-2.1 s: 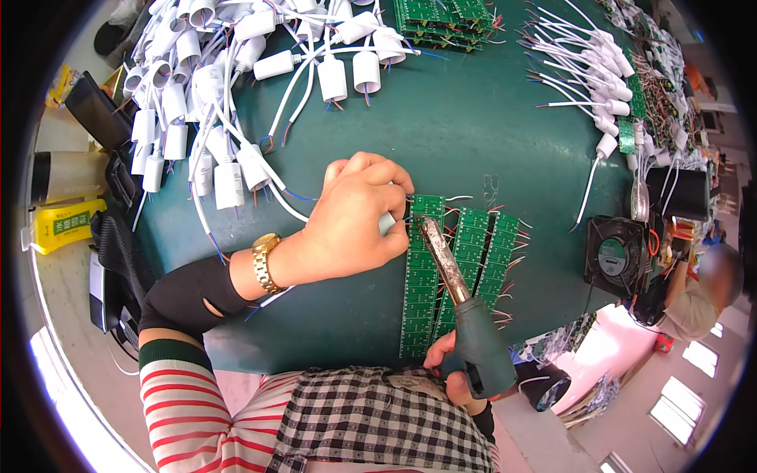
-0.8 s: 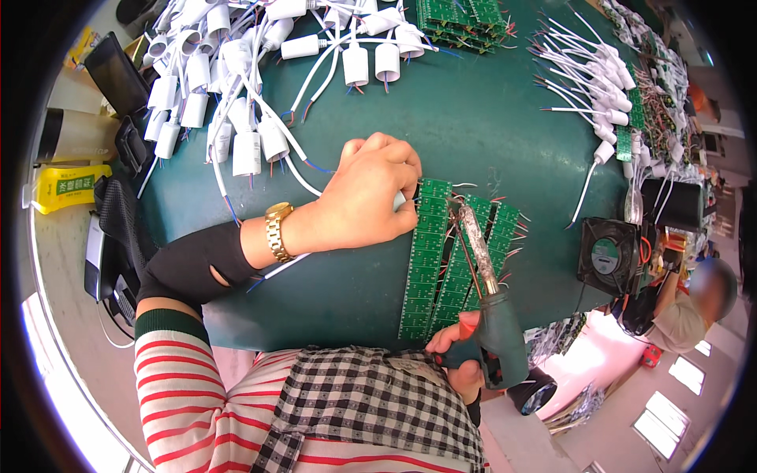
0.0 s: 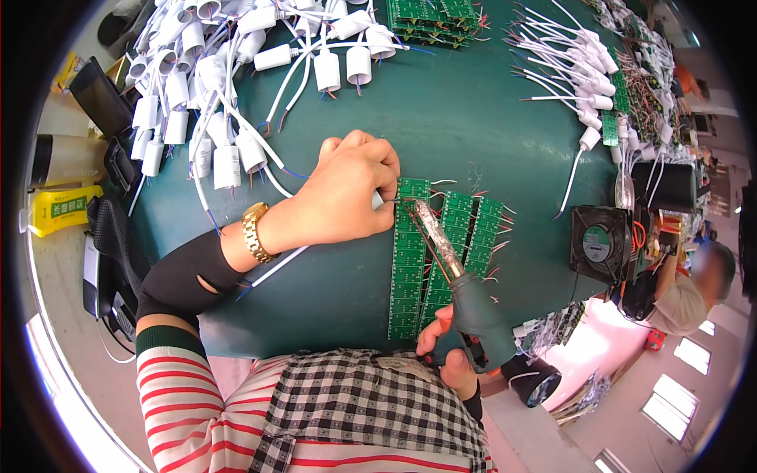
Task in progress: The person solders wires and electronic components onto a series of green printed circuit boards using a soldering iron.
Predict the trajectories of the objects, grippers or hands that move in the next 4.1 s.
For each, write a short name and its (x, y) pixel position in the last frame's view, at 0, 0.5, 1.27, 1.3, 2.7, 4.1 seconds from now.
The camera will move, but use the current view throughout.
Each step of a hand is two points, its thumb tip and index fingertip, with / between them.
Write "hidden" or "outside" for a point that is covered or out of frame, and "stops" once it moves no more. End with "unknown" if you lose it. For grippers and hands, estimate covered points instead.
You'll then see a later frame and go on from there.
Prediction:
dark green soldering gun: (471, 305) (467, 308) (490, 312) (490, 312) (462, 305) (490, 318)
left hand: (379, 205)/(377, 203) (375, 204)/(371, 201) (375, 201)/(371, 201) (375, 201)/(371, 200) (377, 198)/(375, 197) (348, 217)/(393, 186)
right hand: (448, 355)/(441, 307) (439, 352)/(428, 338) (471, 362)/(453, 306) (471, 361)/(453, 306) (445, 352)/(426, 309) (475, 341)/(460, 299)

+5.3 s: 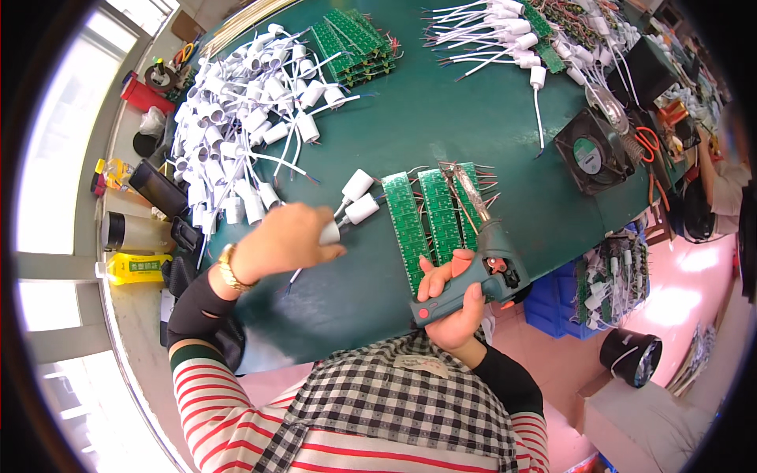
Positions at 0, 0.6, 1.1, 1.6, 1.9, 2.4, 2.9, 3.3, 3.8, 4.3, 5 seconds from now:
dark green soldering gun: (491, 260) (495, 262) (498, 263) (498, 267) (496, 265) (502, 265) (507, 268) (496, 271) (487, 284) (484, 278) (474, 283)
white lamp socket with cable: (362, 209) (366, 209) (365, 210) (383, 171) stops
white lamp socket with cable: (328, 233) (348, 240) (348, 243) (370, 145) (357, 90) (362, 223) (374, 228) (376, 227) (378, 226) (379, 226) (380, 219)
left hand: (331, 237)/(323, 219) (339, 245)/(347, 224) (341, 244)/(346, 234) (363, 154)/(365, 140) (367, 118)/(364, 90) (384, 233)/(382, 223) (382, 233)/(384, 221) (378, 221)/(383, 212) (379, 219)/(379, 210) stops
right hand: (478, 287)/(457, 251) (482, 289)/(460, 252) (482, 294)/(462, 254) (480, 299)/(463, 257) (475, 301)/(457, 259) (487, 302)/(462, 261) (493, 306)/(471, 271) (477, 316)/(465, 279) (462, 330)/(454, 289) (459, 323)/(452, 284) (449, 328)/(449, 296)

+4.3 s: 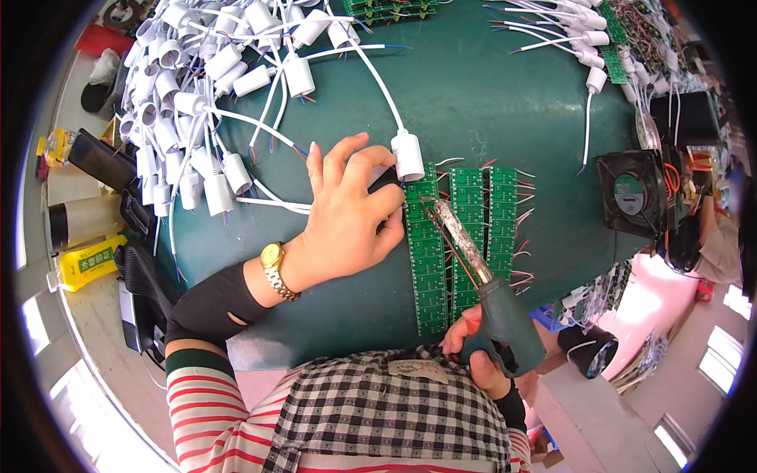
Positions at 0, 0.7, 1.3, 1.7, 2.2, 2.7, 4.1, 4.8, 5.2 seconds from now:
dark green soldering gun: (503, 312) (488, 311) (484, 313) (497, 320) (488, 313) (507, 319) (528, 314) (502, 312) (480, 314)
white lamp socket with cable: (382, 220) (383, 209) (384, 208) (385, 207) (385, 205) (383, 205) (374, 239) hidden hidden
white lamp socket with cable: hidden hidden hidden hidden hidden hidden (253, 174) (377, 228) (381, 234)
left hand: (389, 209)/(388, 206) (388, 209)/(387, 204) (391, 204)/(390, 201) (391, 205)/(389, 202) (389, 205)/(390, 201) (390, 205)/(387, 203) (271, 192)/(278, 145) (384, 228)/(393, 223) (388, 227)/(394, 224)
right hand: (470, 361)/(463, 308) (457, 361)/(456, 317) (453, 353)/(451, 344) (462, 363)/(460, 317) (455, 357)/(451, 339) (475, 365)/(466, 322) (505, 360)/(493, 312) (471, 357)/(470, 315) (447, 353)/(451, 314)

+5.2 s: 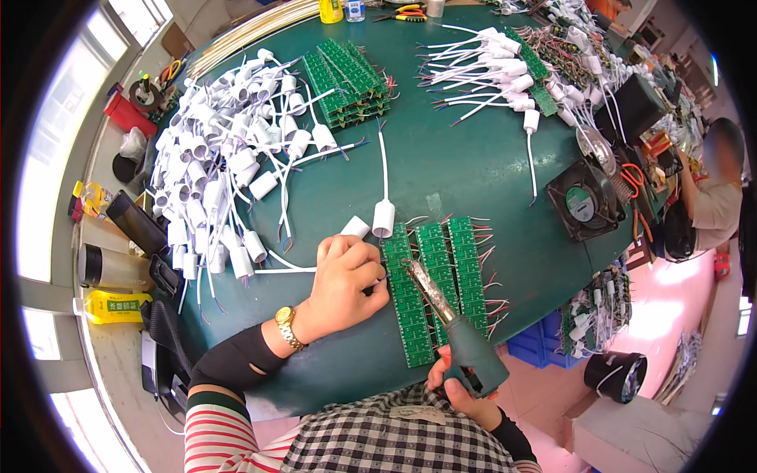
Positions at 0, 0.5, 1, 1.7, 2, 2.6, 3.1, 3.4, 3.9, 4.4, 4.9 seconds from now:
dark green soldering gun: (466, 343) (457, 345) (457, 349) (488, 349) (482, 350) (475, 347) (468, 349) (467, 350) (475, 353) (488, 353) (505, 350)
left hand: (375, 281)/(378, 277) (374, 280)/(378, 275) (375, 280)/(378, 274) (374, 275)/(379, 273) (376, 275)/(377, 271) (379, 280)/(381, 278) (379, 276)/(379, 272) (376, 276)/(376, 274) (381, 275)/(381, 270) (379, 276)/(377, 274) (338, 289)/(351, 264)
right hand: (442, 382)/(440, 348) (437, 388)/(435, 359) (436, 386)/(434, 366) (468, 397)/(461, 343) (465, 395)/(455, 346) (457, 393)/(448, 345) (448, 393)/(440, 352) (447, 392)/(436, 367) (456, 394)/(443, 362) (475, 394)/(455, 350) (492, 391)/(475, 349)

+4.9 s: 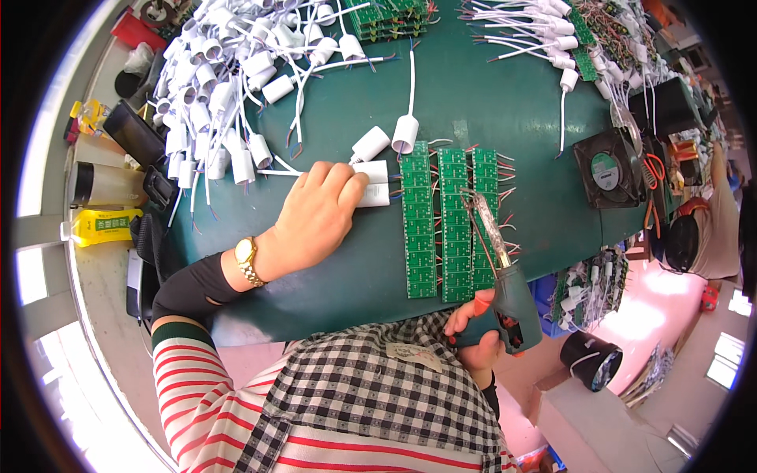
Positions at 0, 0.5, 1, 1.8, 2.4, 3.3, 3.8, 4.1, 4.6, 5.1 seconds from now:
dark green soldering gun: (512, 298) (520, 298) (513, 301) (506, 301) (485, 295) (472, 305) (472, 303) (473, 305) (479, 308) (501, 318)
white lamp socket with cable: (374, 195) (387, 172) (395, 164) stops
white lamp socket with cable: (350, 47) (350, 47) (348, 54) (361, 127) (376, 206) (378, 207) stops
left hand: (345, 204)/(365, 176) (371, 128)/(388, 125) (337, 58)/(359, 51) (377, 232)/(386, 222) (387, 210)/(387, 205) stops
right hand: (494, 339)/(480, 291) (509, 340)/(489, 292) (501, 337)/(483, 294) (488, 337)/(472, 293) (468, 337)/(455, 290) (446, 344)/(443, 305) (448, 342)/(438, 319) (450, 342)/(438, 318) (456, 346)/(447, 313) (476, 357)/(472, 301)

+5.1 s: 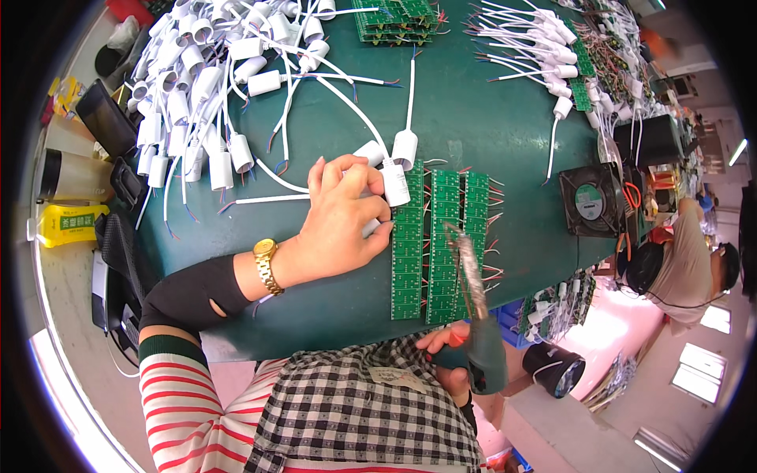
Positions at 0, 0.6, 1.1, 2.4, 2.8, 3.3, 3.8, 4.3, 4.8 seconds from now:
dark green soldering gun: (484, 341) (459, 324) (475, 329) (482, 326) (490, 324) (448, 326) (455, 323) (483, 329) (494, 323)
right hand: (460, 379)/(454, 322) (444, 365)/(425, 321) (463, 370)/(442, 317) (467, 365)/(451, 312) (477, 364)/(456, 314) (425, 365)/(422, 324) (434, 359)/(421, 335) (467, 369)/(452, 317) (484, 362)/(464, 313)

